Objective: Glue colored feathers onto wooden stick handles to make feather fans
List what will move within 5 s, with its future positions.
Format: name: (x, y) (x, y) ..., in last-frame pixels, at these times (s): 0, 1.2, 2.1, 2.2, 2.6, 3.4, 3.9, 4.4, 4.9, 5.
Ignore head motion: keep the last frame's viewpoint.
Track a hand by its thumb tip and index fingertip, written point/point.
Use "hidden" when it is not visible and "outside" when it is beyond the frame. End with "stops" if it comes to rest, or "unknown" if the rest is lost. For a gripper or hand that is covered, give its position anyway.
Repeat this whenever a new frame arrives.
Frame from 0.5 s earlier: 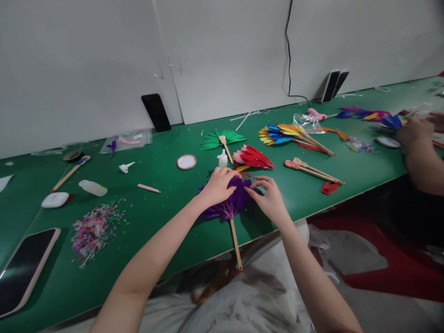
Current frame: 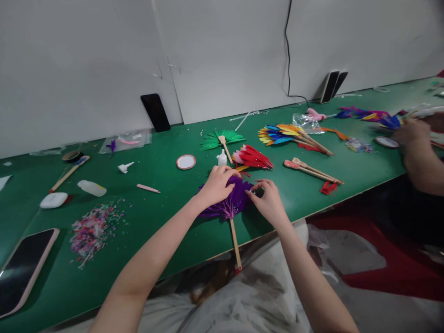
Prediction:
purple feather fan: (226, 202) (223, 204) (222, 202) (223, 202) (224, 200) (225, 199) (224, 199) (222, 202) (216, 192) (213, 187)
left hand: (233, 184)/(240, 177) (246, 288)/(254, 256) (193, 208)/(192, 196) (192, 207)/(192, 195) (194, 200)/(194, 193) (201, 190)/(203, 185) (190, 208)/(192, 199) unknown
right hand: (247, 191)/(253, 191) (231, 226)/(221, 203) (223, 231)/(211, 210) unknown

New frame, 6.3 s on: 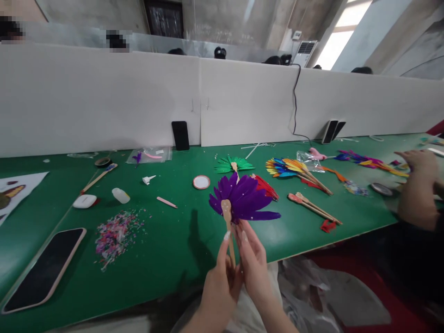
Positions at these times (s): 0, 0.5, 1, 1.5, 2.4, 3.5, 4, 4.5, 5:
purple feather fan: (236, 203) (216, 202) (241, 209) (258, 215) (251, 218) (270, 223) (263, 220) (254, 217) (248, 220)
left hand: (238, 267)/(225, 237) (225, 254)/(222, 231) (248, 269)/(239, 246) (226, 194)/(225, 199) (251, 190)/(245, 192) (231, 213)/(227, 207) (219, 197)/(216, 194) (241, 195)/(242, 188) (241, 197)/(239, 190)
right hand: (241, 236)/(239, 217) (222, 249)/(221, 226) (242, 219)/(233, 225) (256, 225)/(247, 232) (252, 227)/(244, 238) (272, 228)/(261, 242) unknown

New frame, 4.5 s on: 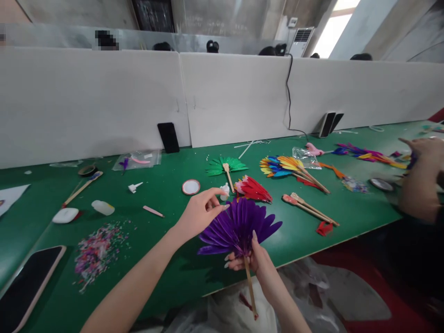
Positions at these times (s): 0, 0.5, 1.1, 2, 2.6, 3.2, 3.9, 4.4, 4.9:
purple feather fan: (240, 231) (235, 234) (235, 234) (233, 236) (233, 236) (233, 236) (263, 171) (223, 149) (220, 159)
left hand: (226, 207)/(227, 198) (226, 208)/(225, 200) (216, 202)/(217, 204) (221, 213)/(218, 219) (223, 213)/(220, 218) (224, 214)/(221, 218) (181, 196)/(187, 202) (170, 197)/(175, 202) (171, 197)/(176, 203)

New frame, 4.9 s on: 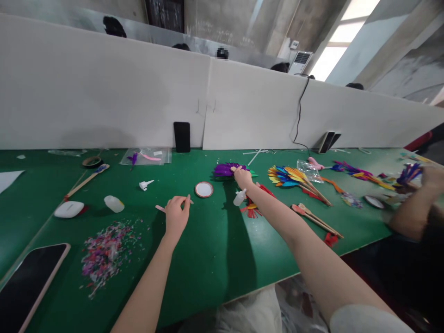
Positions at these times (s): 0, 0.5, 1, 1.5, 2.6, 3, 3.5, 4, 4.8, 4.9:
purple feather fan: (233, 163) (229, 172) (234, 171) stops
bunch of red feathers: (264, 192) (264, 192) (264, 197) (272, 192) (275, 212) (268, 205) (279, 207) (288, 217) (382, 261) (368, 252)
bunch of pink and yellow feathers: (251, 192) (251, 192) (251, 193) (261, 187) (264, 194) (252, 192) (250, 197) (255, 197) (195, 184) (205, 189)
left hand: (190, 197)/(192, 204) (191, 198)/(193, 205) (193, 200)/(194, 206) (196, 201)/(195, 207) (281, 204)/(270, 190) (267, 202)/(264, 193) (259, 202)/(269, 198) (269, 210)/(279, 209) (191, 172)/(211, 159) (198, 172)/(216, 157)

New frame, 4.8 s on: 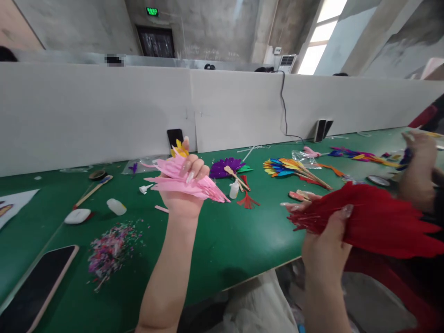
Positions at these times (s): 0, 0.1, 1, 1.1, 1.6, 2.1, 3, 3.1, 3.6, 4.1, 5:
bunch of red feathers: (364, 220) (349, 213) (316, 209) (316, 207) (288, 196) (227, 205) (204, 219) (205, 219) (201, 218) (178, 206) (173, 206)
bunch of pink and yellow feathers: (186, 178) (196, 181) (260, 181) (269, 184) (264, 183) stops
orange-tipped wooden handle with red tassel: (298, 196) (298, 196) (298, 196) (298, 196) (298, 196) (298, 196) (308, 208) (300, 206) (284, 180) (197, 217) (187, 237)
wooden handle with red tassel: (307, 193) (307, 193) (307, 193) (307, 193) (307, 193) (307, 193) (309, 202) (302, 201) (271, 207) stops
left hand: (170, 155)/(184, 141) (175, 153)/(187, 138) (217, 159)/(225, 154) (215, 159)/(220, 152) (242, 174)/(247, 170) (238, 200)/(234, 195) (210, 211)/(211, 209) (212, 212)/(212, 209) (209, 210)/(208, 208) (183, 196)/(185, 192) (180, 194)/(168, 186)
right hand: (337, 203)/(315, 196) (318, 202)/(298, 199) (273, 204)/(280, 207) (278, 200)/(284, 204) (272, 199)/(272, 198) (277, 214)/(276, 199) (302, 203)/(307, 199) (294, 202)/(298, 198) (281, 172)/(279, 176) (211, 197)/(211, 202) (203, 217)/(196, 223)

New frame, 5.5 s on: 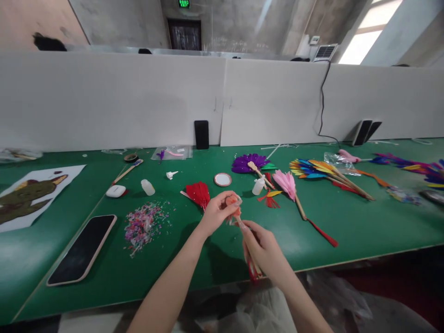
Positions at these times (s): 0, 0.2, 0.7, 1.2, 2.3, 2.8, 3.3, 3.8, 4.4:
orange-tipped wooden handle with red tassel: (243, 231) (238, 231) (236, 223) (231, 221) (230, 222) (229, 222) (231, 221) (230, 224) (233, 219)
left hand: (241, 204)/(239, 200) (234, 197)/(236, 197) (244, 209)/(238, 192) (235, 200)/(230, 185) (224, 190)/(225, 199) (221, 188)/(229, 197) (223, 190)/(228, 196) (219, 188)/(225, 200) (225, 190)/(229, 192)
right hand: (241, 226)/(233, 227) (236, 225)/(229, 225) (237, 229)/(230, 228) (238, 266)/(233, 283) (223, 225)/(228, 236) (223, 224)/(225, 236) (224, 219)/(224, 230) (220, 225)/(221, 236) (229, 216)/(226, 229)

